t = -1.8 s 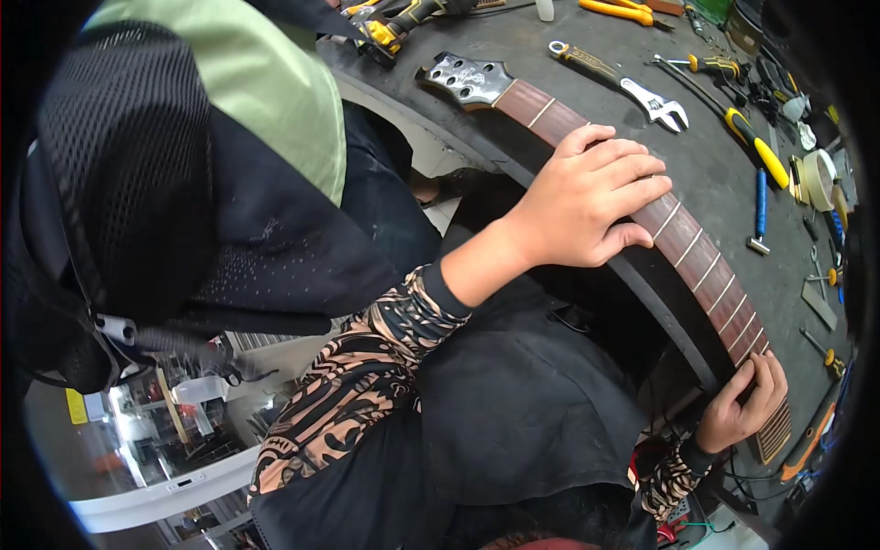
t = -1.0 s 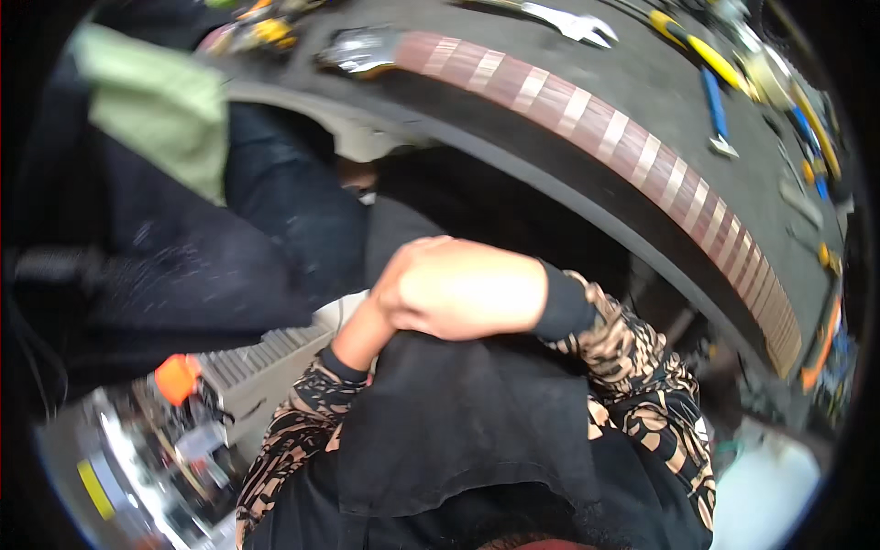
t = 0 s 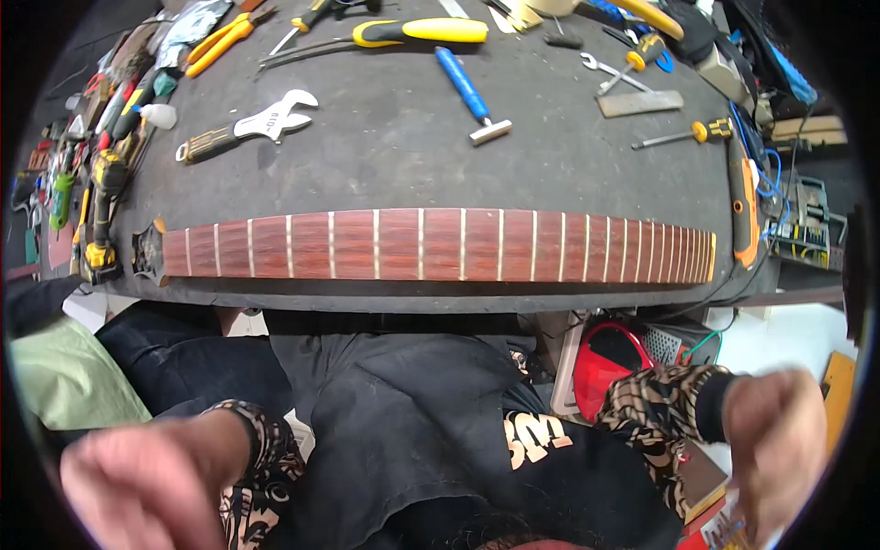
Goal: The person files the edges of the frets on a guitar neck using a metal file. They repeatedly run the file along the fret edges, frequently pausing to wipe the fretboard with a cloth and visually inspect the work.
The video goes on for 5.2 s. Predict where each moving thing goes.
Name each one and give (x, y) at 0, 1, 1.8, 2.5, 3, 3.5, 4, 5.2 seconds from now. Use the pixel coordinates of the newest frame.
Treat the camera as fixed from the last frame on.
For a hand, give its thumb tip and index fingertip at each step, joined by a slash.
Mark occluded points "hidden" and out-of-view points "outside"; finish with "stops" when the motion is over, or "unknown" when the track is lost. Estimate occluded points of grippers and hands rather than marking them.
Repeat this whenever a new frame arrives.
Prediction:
guitar neck: (433, 245) (433, 245) (433, 245) (404, 241) (372, 242) (353, 215) (400, 237) (417, 233)
left hand: outside (309, 267)/(286, 231) (295, 354)/(291, 341) (267, 274)/(251, 228) (273, 260)/(260, 227) (535, 313)/(537, 303) (345, 272)/(351, 242) (272, 259)/(227, 216)
right hand: (760, 487)/(760, 489) (357, 226)/(327, 223) (276, 443)/(265, 438) (533, 269)/(525, 257) (534, 263)/(524, 247) (501, 255)/(527, 242) (515, 280)/(490, 269) (573, 247)/(592, 203)

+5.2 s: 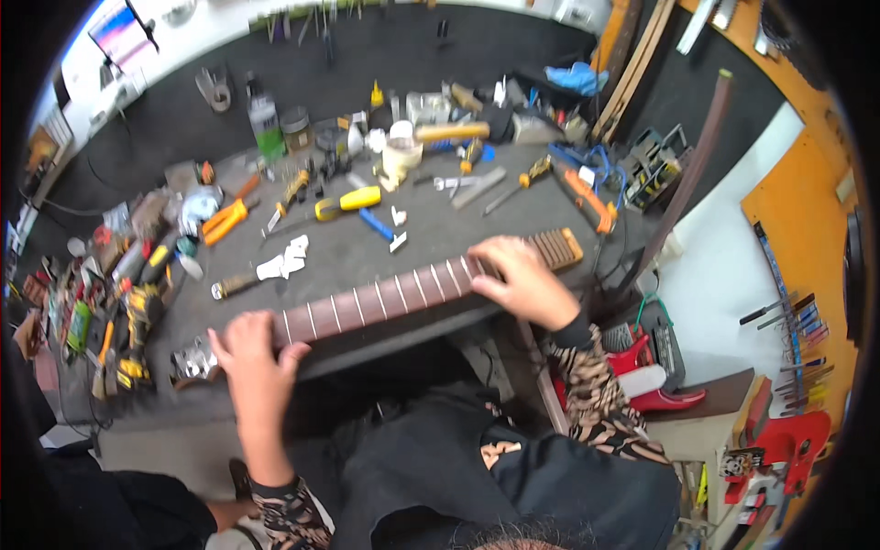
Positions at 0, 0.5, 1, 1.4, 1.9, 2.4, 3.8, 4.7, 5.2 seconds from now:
thin metal file with yellow-black handle: hidden outside outside outside outside (252, 320) (249, 367) (276, 357) (272, 326)
guitar neck: (385, 300) (362, 304) (378, 311) (368, 326) (370, 317) (302, 315) (277, 323) (298, 322) (283, 320)
left hand: (297, 351)/(267, 317) (329, 349)/(302, 311) (338, 344)/(332, 321) (335, 365)/(336, 342) (337, 359)/(341, 337) (268, 351)/(289, 342) (213, 366)/(215, 358) (235, 360)/(238, 350) (238, 343)/(241, 330)
right hand: (477, 285)/(476, 257) (404, 313)/(391, 307) outside outside outside (293, 378)/(286, 357) (299, 358)/(271, 339) (318, 349)/(290, 330) (302, 351)/(275, 328)

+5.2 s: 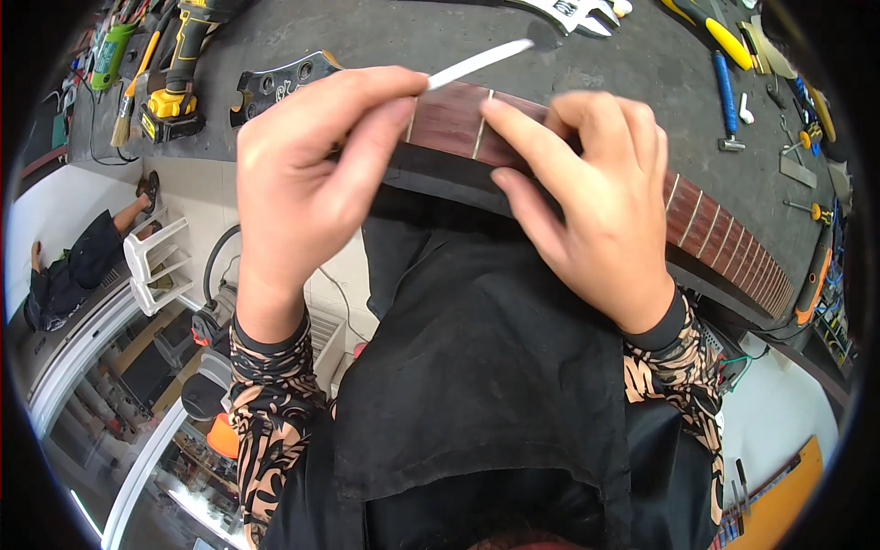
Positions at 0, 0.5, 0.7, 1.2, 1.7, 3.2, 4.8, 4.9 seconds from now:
thin metal file with yellow-black handle: (457, 71) (470, 98) (509, 102) (564, 104) (570, 145) (674, 158) (653, 162) (644, 169)
guitar neck: (550, 135) (571, 148) (579, 151) (589, 158) (605, 169) (655, 197) stops
left hand: (397, 108)/(417, 86) (416, 128)/(440, 109) (452, 125)/(475, 99) (504, 117)/(537, 98) (530, 170)/(548, 143) (631, 171)/(661, 157) (622, 174)/(635, 150) (612, 186)/(623, 164)
right hand: (518, 173)/(501, 118) (544, 186)/(537, 146) (569, 195)/(565, 152) (578, 197)/(572, 157) (608, 208)/(611, 173) (668, 243)/(684, 204) stops

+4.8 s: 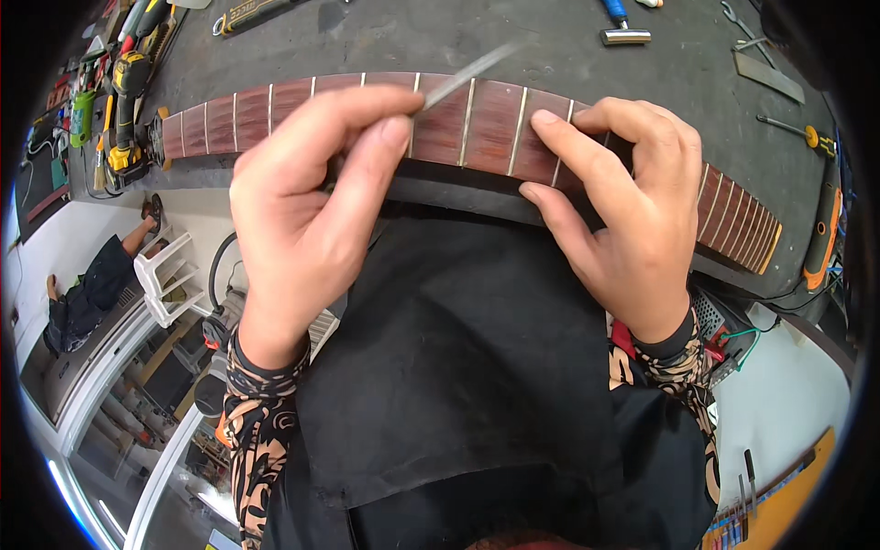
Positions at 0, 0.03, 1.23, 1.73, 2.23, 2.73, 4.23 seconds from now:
thin metal file with yellow-black handle: (447, 88) (445, 101) (555, 115) (610, 106) (675, 145) (620, 130) (616, 144)
guitar neck: (461, 122) (462, 123) (496, 107) (508, 124) (521, 122) (513, 113) (479, 124)
left hand: (396, 117)/(410, 83) (394, 135)/(408, 105) (497, 145)/(522, 117) (550, 133)/(589, 110) (597, 161)/(626, 140) (554, 164)/(600, 142) (559, 179)/(586, 135)
right hand: (553, 185)/(544, 122) (556, 186)/(550, 123) (601, 203)/(609, 150) (616, 210)/(628, 163) (635, 213)/(653, 175) (635, 210)/(650, 173) (698, 184)/(692, 162)

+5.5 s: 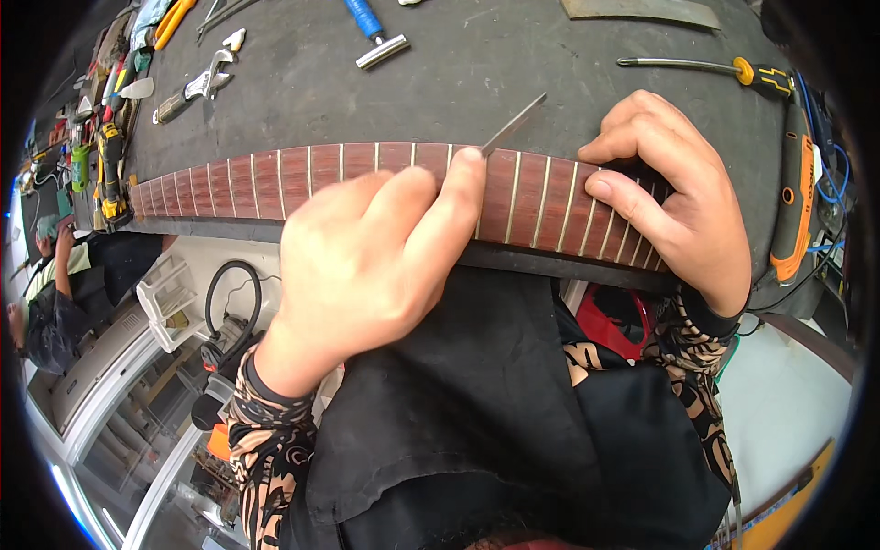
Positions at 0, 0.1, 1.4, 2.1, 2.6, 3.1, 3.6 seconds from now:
thin metal file with yellow-black handle: (500, 135) (484, 132) (492, 169) (545, 161) (547, 170) (446, 96) outside
guitar neck: (330, 172) (327, 173) (344, 181) (345, 177) (343, 181) (352, 149) (352, 149)
left hand: (418, 211)/(461, 158) (419, 202)/(452, 152) (438, 235)/(469, 197) (465, 219)/(506, 199) (475, 237)/(522, 200) (393, 127)/(411, 98) (219, 66)/(220, 54)
right hand: (601, 185)/(605, 157) (603, 187)/(611, 160) (618, 171)/(631, 167) (619, 167)/(632, 168) (630, 153)/(638, 151) (644, 113)/(648, 99) outside

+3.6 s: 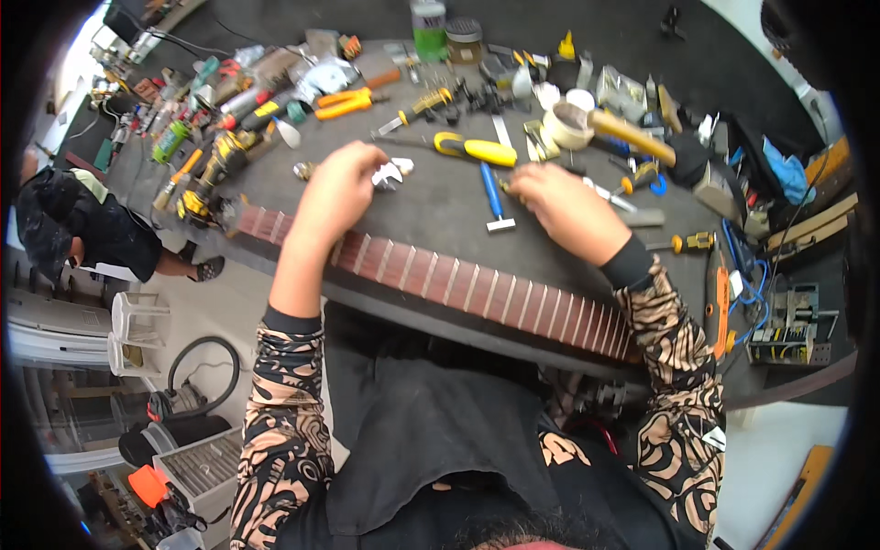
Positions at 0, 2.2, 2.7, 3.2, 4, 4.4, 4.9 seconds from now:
thin metal file with yellow-black handle: (529, 194) (535, 222) (535, 222) (535, 222) (540, 226) (547, 227) (517, 214)
guitar neck: (406, 268) (406, 268) (415, 283) (411, 285) (440, 285) (458, 291) (477, 303)

